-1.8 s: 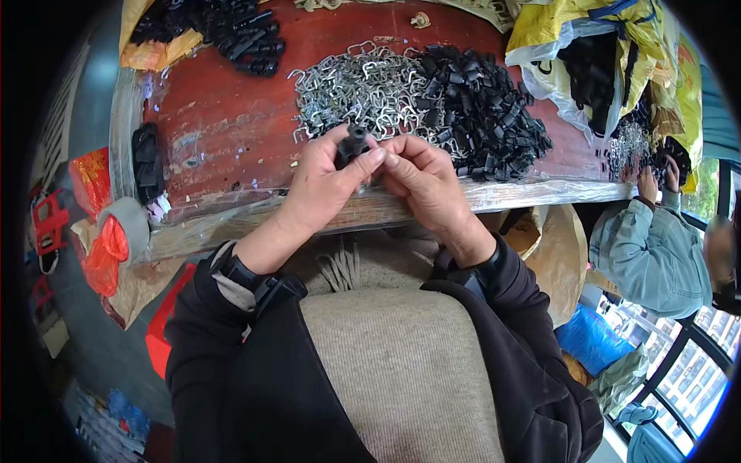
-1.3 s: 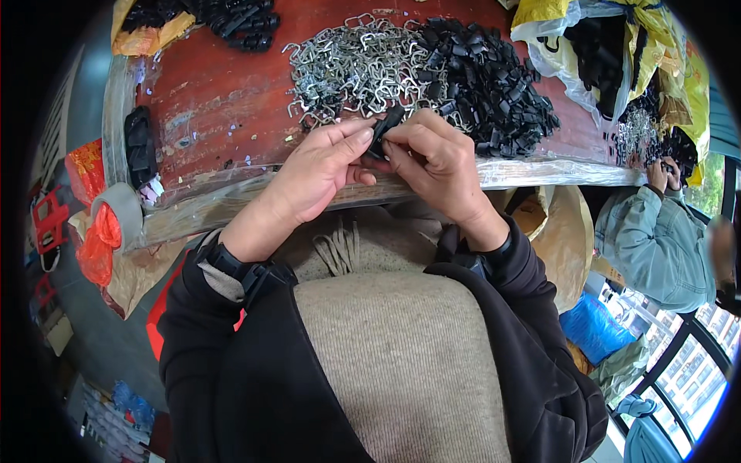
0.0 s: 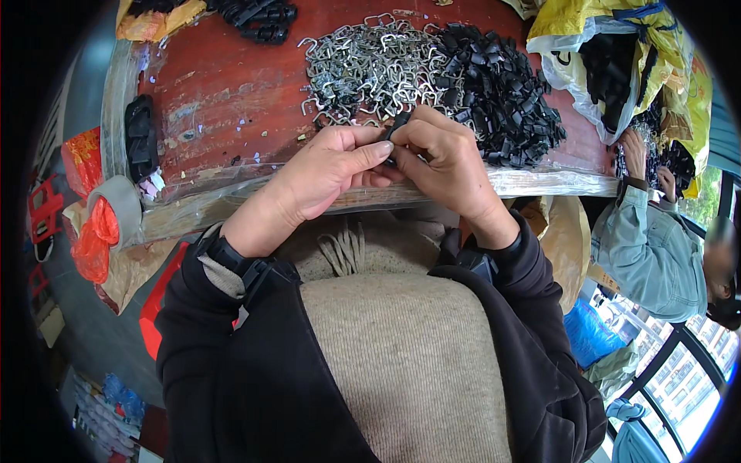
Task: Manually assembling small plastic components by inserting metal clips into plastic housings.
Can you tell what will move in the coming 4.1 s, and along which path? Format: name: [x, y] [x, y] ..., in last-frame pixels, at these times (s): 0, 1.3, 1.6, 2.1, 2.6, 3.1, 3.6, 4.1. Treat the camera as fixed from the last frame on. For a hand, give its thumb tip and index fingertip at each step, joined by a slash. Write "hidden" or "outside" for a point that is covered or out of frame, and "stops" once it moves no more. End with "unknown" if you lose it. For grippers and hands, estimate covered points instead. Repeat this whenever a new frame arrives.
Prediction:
black plastic housing: [395, 134] [377, 115] [386, 117] [345, 103] [339, 96] [346, 105] [387, 142] [395, 155]
bent metal clip: hidden [396, 116] [396, 120] [400, 115] [412, 130] hidden hidden hidden
left hand: [388, 142]/[404, 143] [359, 122]/[384, 111] [370, 125]/[396, 109] [332, 114]/[346, 108] [322, 107]/[339, 102] [326, 115]/[344, 108] [365, 140]/[388, 137] [382, 162]/[400, 155]
right hand: [401, 149]/[401, 142] [410, 124]/[413, 110] [394, 128]/[400, 114] [410, 119]/[410, 113] [423, 137]/[425, 130] [416, 126]/[419, 123] [394, 160]/[402, 153] [399, 176]/[401, 172]

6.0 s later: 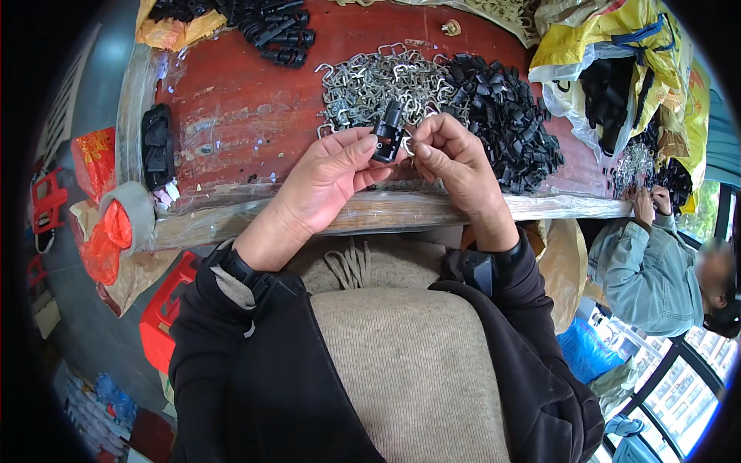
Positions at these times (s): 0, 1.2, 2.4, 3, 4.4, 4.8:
black plastic housing: [388, 132] [395, 133] [403, 161] [388, 140] [402, 138] [407, 146]
left hand: [364, 138]/[386, 137] [373, 142]/[389, 136] [387, 163]/[403, 164] [372, 148]/[390, 146] [383, 143]/[398, 141] [388, 156]/[402, 153]
right hand: [420, 145]/[418, 141] [418, 157]/[427, 150] [413, 184]/[411, 176] [461, 70]/[466, 59] [423, 141]/[416, 137] [415, 156]/[426, 126]

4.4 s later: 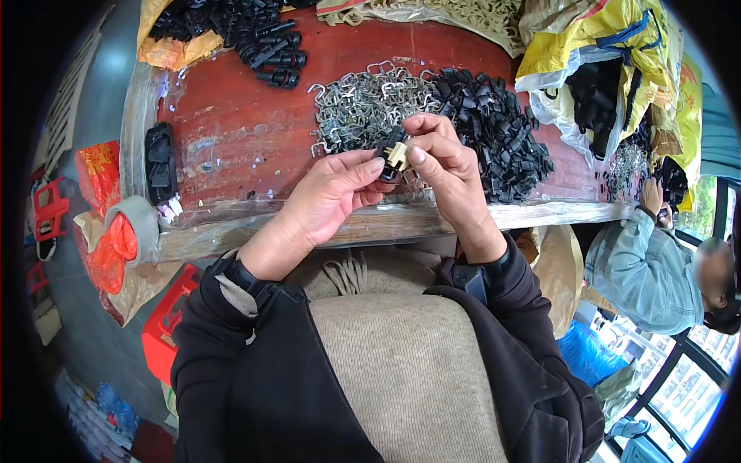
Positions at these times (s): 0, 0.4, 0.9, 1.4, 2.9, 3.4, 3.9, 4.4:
black plastic housing: [391, 154] [396, 162] [388, 159] [404, 164] [387, 156] [409, 170] [412, 189] [395, 173]
black cylindrical handle with strap: hidden hidden hidden hidden [594, 103] [593, 112] [429, 210] [417, 187]
cream plastic insert: [396, 156] [392, 169] [387, 162] [402, 173] [381, 162] [397, 172] hidden hidden
small black plastic button: hidden hidden [492, 157] [439, 170] [394, 151] [416, 168] hidden hidden
left hand: [373, 160]/[388, 158] [378, 172]/[391, 169] [376, 164]/[390, 165] [389, 175]/[399, 166] [372, 157]/[385, 153] [394, 170]/[401, 161] [404, 183]/[412, 178] [399, 166]/[409, 169]
right hand: [410, 157]/[404, 153] [403, 171]/[413, 142] [488, 159]/[494, 152] [447, 170]/[442, 148] [591, 94]/[603, 83] [592, 111]/[603, 106] [423, 200]/[419, 157] [403, 191]/[403, 155]

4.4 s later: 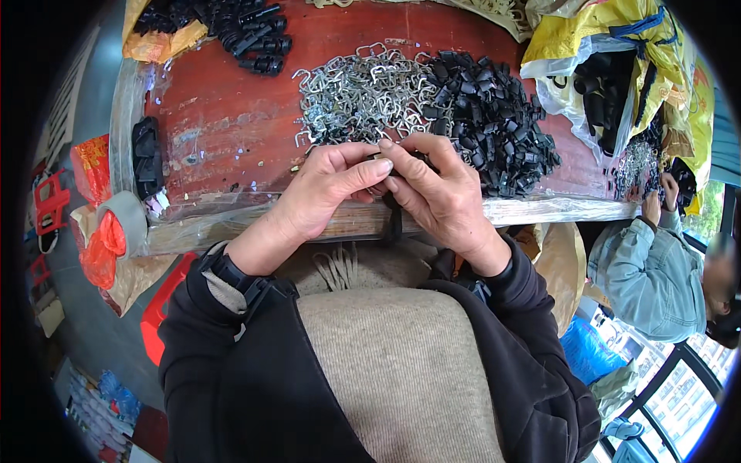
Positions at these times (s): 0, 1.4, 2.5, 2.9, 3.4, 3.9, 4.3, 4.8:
black plastic housing: [382, 164] [401, 207] [407, 190] [408, 202] [411, 191] [388, 194] [384, 186] [396, 202]
black cylindrical handle with strap: [405, 179] [444, 215] [432, 200] [434, 217] [433, 207] [411, 208] [407, 202] [415, 216]
left hand: [385, 158]/[399, 159] [399, 201]/[402, 203] [412, 183]/[417, 181] [413, 189]/[420, 179] [407, 168]/[410, 160] [388, 88]/[413, 107] [378, 79]/[414, 102] unknown
right hand: [391, 184]/[389, 146] [439, 198]/[426, 191] [430, 162]/[425, 165] [444, 264]/[400, 169] [440, 255]/[406, 168] [419, 250]/[387, 173] [419, 258]/[380, 165] [412, 260]/[392, 176]

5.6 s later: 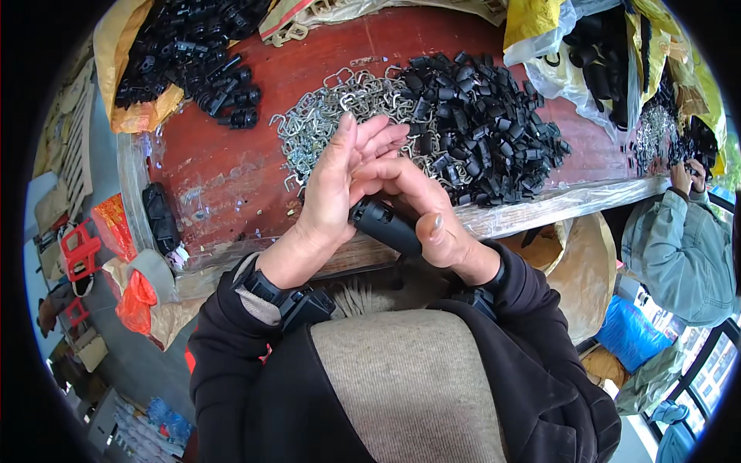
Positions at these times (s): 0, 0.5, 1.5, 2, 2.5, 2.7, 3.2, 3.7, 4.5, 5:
black plastic housing: [239, 119] [239, 119] [239, 119] [239, 119] [239, 119] [239, 119] [239, 119] [242, 121] [249, 163] [324, 185]
black plastic housing: hidden [241, 98] [241, 98] [241, 98] [241, 98] [241, 98] [241, 98] [243, 96] [256, 113] [256, 113]
black cylindrical handle with strap: [388, 228] [401, 262] [558, 295] hidden hidden hidden hidden hidden hidden hidden
bent metal clip: hidden hidden hidden [388, 212] [391, 195] [395, 193] [406, 193] [404, 185] [388, 173] [388, 185]
right hand: [444, 219]/[360, 175] [413, 295]/[378, 241] [560, 280]/[566, 266] [397, 230]/[402, 212] [402, 199]/[406, 201] [406, 197]/[409, 201] [406, 192]/[413, 191] [408, 188]/[412, 186] [396, 176]/[398, 173] [395, 183]/[397, 180]

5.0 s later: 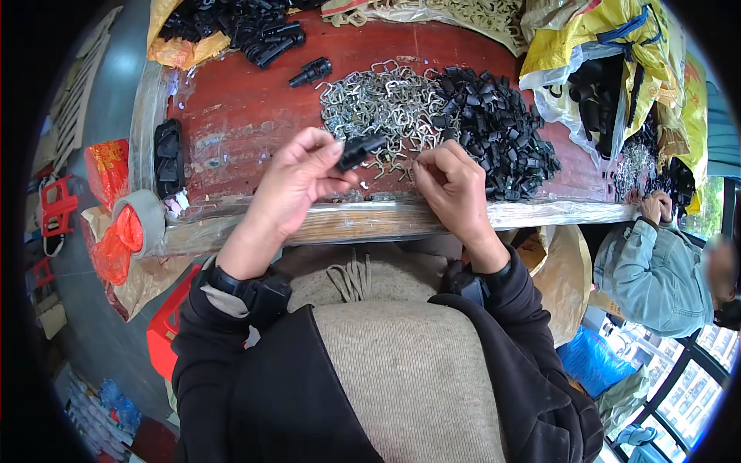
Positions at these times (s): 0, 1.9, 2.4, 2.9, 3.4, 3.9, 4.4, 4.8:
black plastic housing: [359, 150] [395, 171] [391, 162] [407, 176] [400, 165] [399, 166] [408, 173] [412, 184]
bent metal clip: hidden [427, 147] [431, 134] [434, 145] [437, 157] [440, 169] [417, 195] [413, 197]
left hand: [335, 146]/[335, 145] [378, 177]/[389, 172] [374, 166]/[385, 163] [386, 181]/[407, 169] [376, 166]/[397, 164] [379, 170]/[394, 164] [389, 176]/[404, 169] [394, 190]/[406, 180]
right hand: [420, 164]/[423, 161] [430, 155]/[436, 148] [436, 139]/[440, 138] [413, 167]/[409, 174] [415, 182]/[416, 168] [439, 167]/[432, 176] [419, 183]/[425, 181] [420, 202]/[429, 196]

